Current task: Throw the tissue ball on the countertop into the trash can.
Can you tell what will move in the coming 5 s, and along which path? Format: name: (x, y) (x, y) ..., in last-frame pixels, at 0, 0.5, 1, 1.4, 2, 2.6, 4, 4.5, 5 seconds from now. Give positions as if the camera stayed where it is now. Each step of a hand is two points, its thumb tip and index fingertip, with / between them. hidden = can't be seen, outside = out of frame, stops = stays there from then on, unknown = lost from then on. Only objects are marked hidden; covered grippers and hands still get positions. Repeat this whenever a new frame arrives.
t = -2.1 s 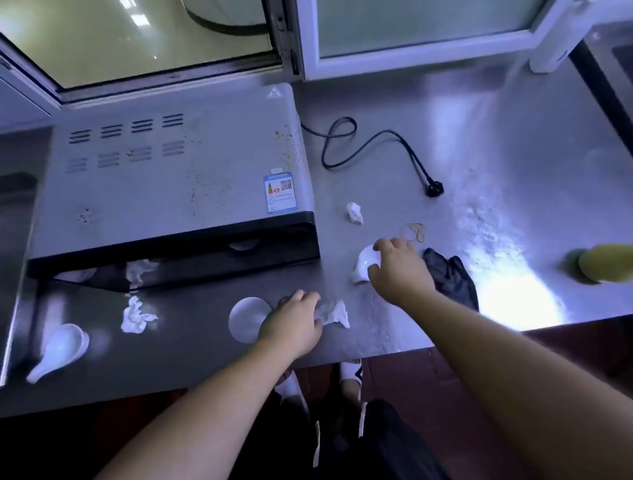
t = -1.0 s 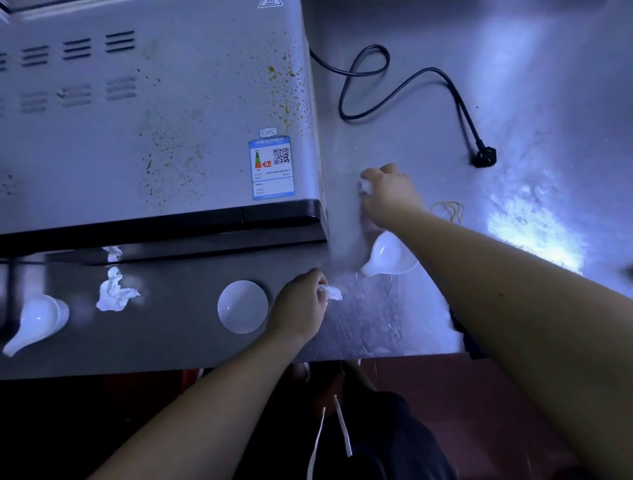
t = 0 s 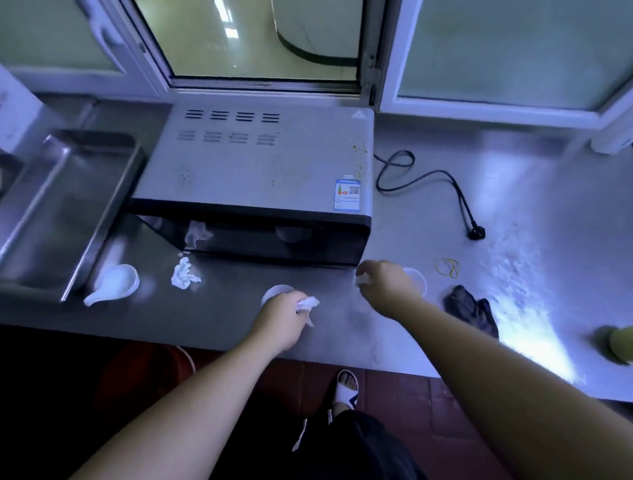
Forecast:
crumpled white tissue: (308, 305) (162, 361) (4, 447) outside (35, 433) (104, 407) hidden hidden hidden
small white tissue ball: (363, 280) (210, 334) (39, 412) (10, 407) (43, 385) (111, 384) hidden hidden hidden
left hand: (290, 314)/(299, 325) (164, 356)/(173, 362) (10, 443)/(29, 442) outside/(8, 464) (36, 434)/(45, 428) (107, 407)/(110, 406) (37, 425)/(37, 421) outside (12, 391)/(18, 374)
right hand: (366, 281)/(358, 277) (215, 331)/(217, 321) (62, 402)/(65, 400) (36, 400)/(41, 401) (67, 383)/(68, 381) (124, 382)/(127, 380) (62, 400)/(66, 392) (4, 386)/(13, 372) (86, 348)/(95, 331)

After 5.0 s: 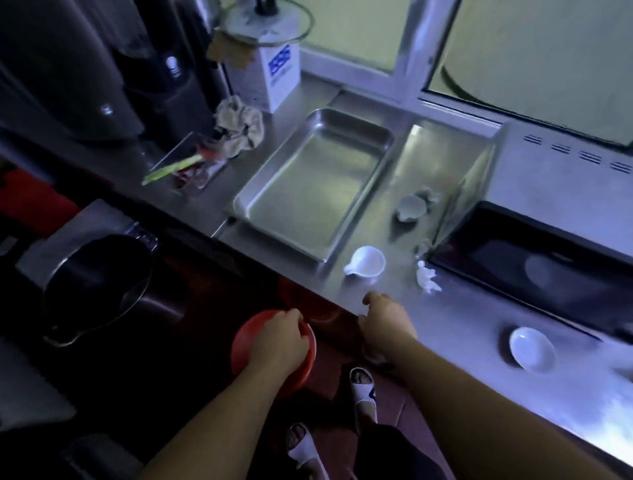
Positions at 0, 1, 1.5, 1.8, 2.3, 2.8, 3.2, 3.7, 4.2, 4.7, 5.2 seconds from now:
large crumpled white tissue: (427, 278) (427, 278) (397, 302) (397, 311) (417, 309) (423, 294) (393, 295) (318, 342) (278, 348) (287, 351) (280, 349)
small crumpled tissue: (423, 248) (423, 248) (423, 248) (422, 256) (422, 253) (411, 253) (361, 284) (266, 364) (225, 398) (257, 377) (267, 359)
left hand: (305, 331)/(303, 316) (410, 256)/(411, 245) (419, 246)/(427, 241) (417, 255)/(420, 250) (416, 248)/(417, 245) (404, 249)/(417, 249) (369, 291)/(368, 282) (268, 363)/(270, 355) (227, 401)/(227, 392) (258, 377)/(256, 377) (265, 361)/(263, 359)
right hand: (367, 317)/(365, 303) (437, 279)/(432, 269) (421, 281)/(420, 272) (424, 286)/(420, 274) (441, 283)/(437, 280) (449, 277)/(440, 280) (413, 290)/(405, 292) (311, 346)/(313, 348) (271, 351)/(265, 351) (280, 345)/(281, 348) (277, 349)/(282, 351)

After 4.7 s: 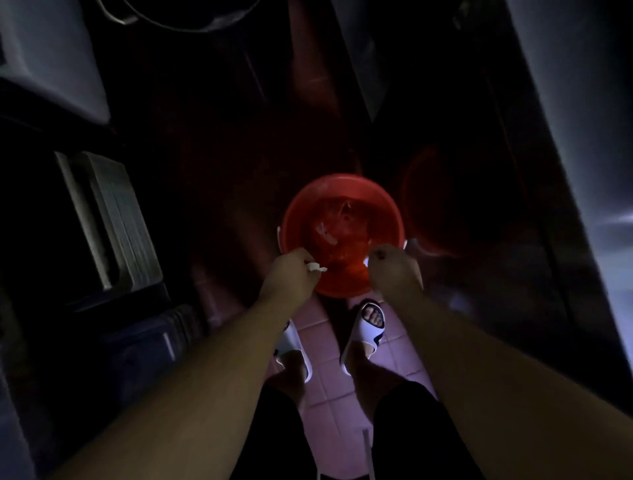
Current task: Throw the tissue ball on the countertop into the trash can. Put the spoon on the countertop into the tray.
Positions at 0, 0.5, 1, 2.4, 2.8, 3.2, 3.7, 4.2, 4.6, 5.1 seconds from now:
large crumpled white tissue: (368, 260) (350, 236) (345, 228) stops
small crumpled tissue: (315, 267) (330, 238) (328, 231) hidden hidden hidden hidden hidden hidden hidden
left hand: (317, 270)/(314, 267) (327, 238)/(325, 233) (328, 234)/(324, 225) (524, 405)/(532, 314) outside outside outside outside outside outside
right hand: (374, 253)/(369, 256) (349, 236)/(351, 242) (347, 234)/(349, 228) outside outside outside outside outside outside outside

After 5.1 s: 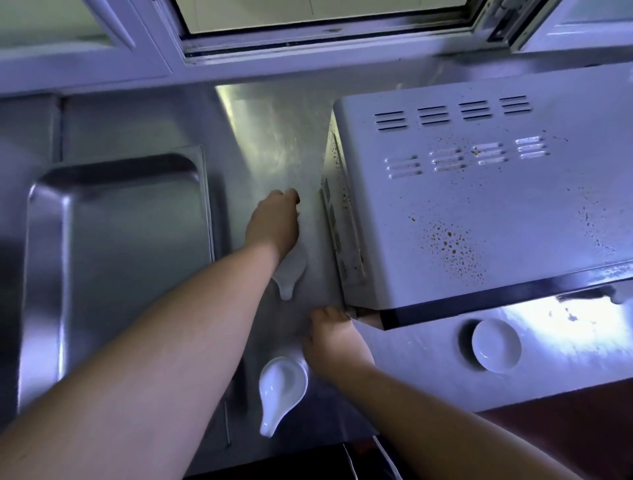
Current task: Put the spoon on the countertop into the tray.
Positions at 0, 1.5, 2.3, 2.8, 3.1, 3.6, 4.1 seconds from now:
twisted grayish-white tissue: hidden outside outside (251, 464) (247, 457) outside hidden
left hand: (287, 211)/(292, 202) outside outside (248, 469)/(247, 465) (252, 464)/(246, 457) outside outside
right hand: (313, 334)/(315, 328) outside outside/(270, 478) (270, 442)/(268, 433) (277, 442)/(276, 435) outside/(265, 476) outside

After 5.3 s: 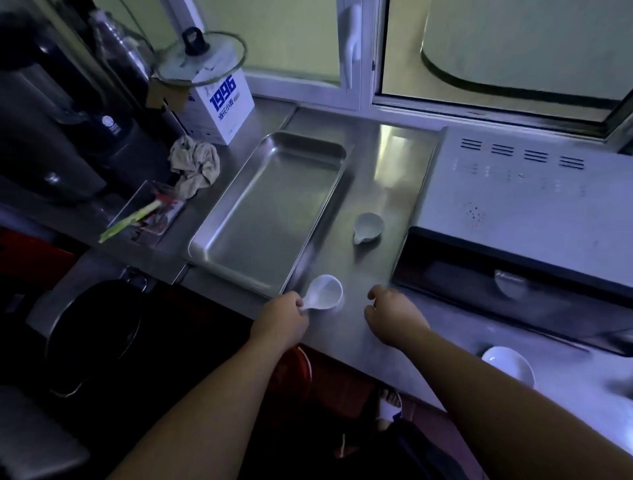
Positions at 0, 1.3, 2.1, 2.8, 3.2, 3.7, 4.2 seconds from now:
white ceramic spoon: (322, 293) (327, 290) (271, 235) (226, 237) stops
left hand: (298, 315)/(303, 306) (306, 301)/(307, 310) (251, 252)/(258, 254) (203, 251)/(202, 255) (206, 249)/(208, 256) (248, 227)/(252, 222) (325, 232)/(328, 228)
right hand: (370, 303)/(371, 295) (347, 285)/(346, 284) (294, 222)/(288, 222) (246, 225)/(243, 227) (248, 226)/(245, 228) (295, 214)/(293, 214) (365, 224)/(374, 211)

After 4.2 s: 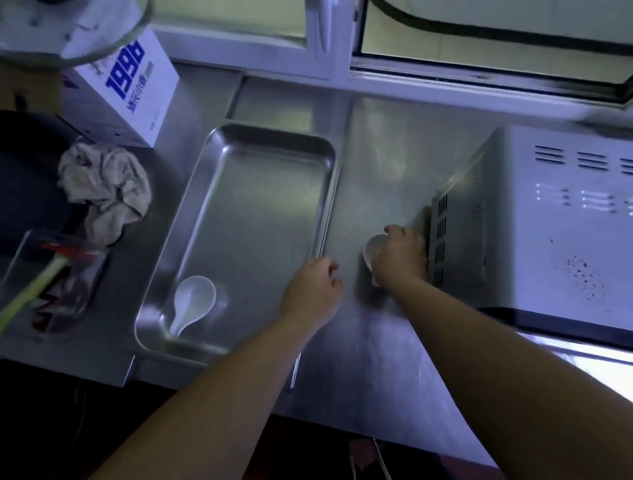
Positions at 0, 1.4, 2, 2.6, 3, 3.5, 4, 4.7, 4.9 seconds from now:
white ceramic spoon: (376, 254) (337, 249) (238, 309) (236, 309) stops
left hand: (334, 279)/(335, 269) (322, 284)/(331, 285) (214, 350)/(204, 360) (201, 347)/(196, 348) (205, 342)/(205, 352) (296, 338)/(292, 338) (484, 424)/(482, 403) (573, 443)/(564, 428) (562, 411)/(555, 401)
right hand: (381, 255)/(387, 232) (367, 248)/(356, 233) (262, 303)/(252, 296) (257, 306)/(249, 299) (263, 294)/(262, 286) (362, 322)/(358, 319) (569, 438)/(552, 421) outside outside/(618, 434)

